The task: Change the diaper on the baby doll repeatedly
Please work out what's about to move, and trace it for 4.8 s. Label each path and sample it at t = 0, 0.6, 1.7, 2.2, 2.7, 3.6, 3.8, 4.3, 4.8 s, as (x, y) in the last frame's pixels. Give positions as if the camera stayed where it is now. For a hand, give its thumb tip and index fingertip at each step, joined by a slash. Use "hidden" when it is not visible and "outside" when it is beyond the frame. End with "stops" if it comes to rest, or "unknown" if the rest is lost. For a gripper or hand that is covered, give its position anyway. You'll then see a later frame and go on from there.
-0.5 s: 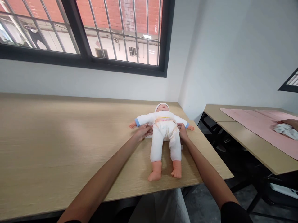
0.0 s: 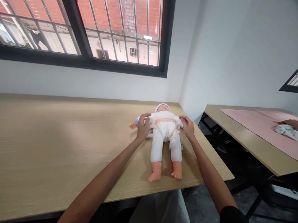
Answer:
left hand: (148, 118)/(151, 116) (164, 126)/(167, 120) unknown
right hand: (182, 119)/(179, 118) (170, 120)/(166, 116) (180, 118)/(173, 116) (180, 121)/(178, 121) (178, 137)/(178, 137) (179, 126)/(180, 128) (181, 124)/(181, 126) (180, 132)/(180, 124) (184, 125)/(184, 121)

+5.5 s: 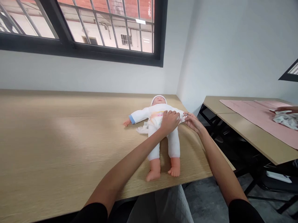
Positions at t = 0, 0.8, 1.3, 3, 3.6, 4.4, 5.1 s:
left hand: (180, 119)/(179, 118) (180, 124)/(176, 126) (181, 124)/(177, 121) (178, 121)/(176, 120) (177, 123)/(179, 123) (179, 123)/(179, 123) (180, 123)/(178, 120)

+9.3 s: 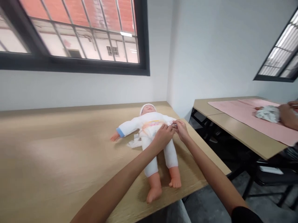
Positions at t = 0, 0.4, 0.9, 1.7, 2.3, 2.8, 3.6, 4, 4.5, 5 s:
right hand: (174, 121)/(177, 123) (176, 121)/(179, 123) (176, 121)/(179, 122) (164, 125)/(163, 128) (165, 125)/(164, 124) (162, 123)/(162, 121) (164, 121)/(164, 121) (167, 119)/(167, 118) (166, 117)/(165, 118) (164, 119)/(163, 119)

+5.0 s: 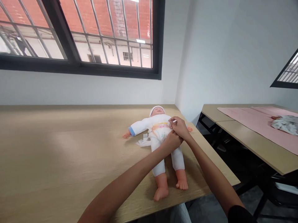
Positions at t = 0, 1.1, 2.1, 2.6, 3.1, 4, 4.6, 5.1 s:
right hand: (171, 122)/(170, 122) (174, 121)/(170, 127) (187, 115)/(178, 122) (190, 116)/(181, 123) (147, 138)/(151, 132) (153, 125)/(152, 121) (155, 132)/(157, 121) (154, 137)/(157, 123)

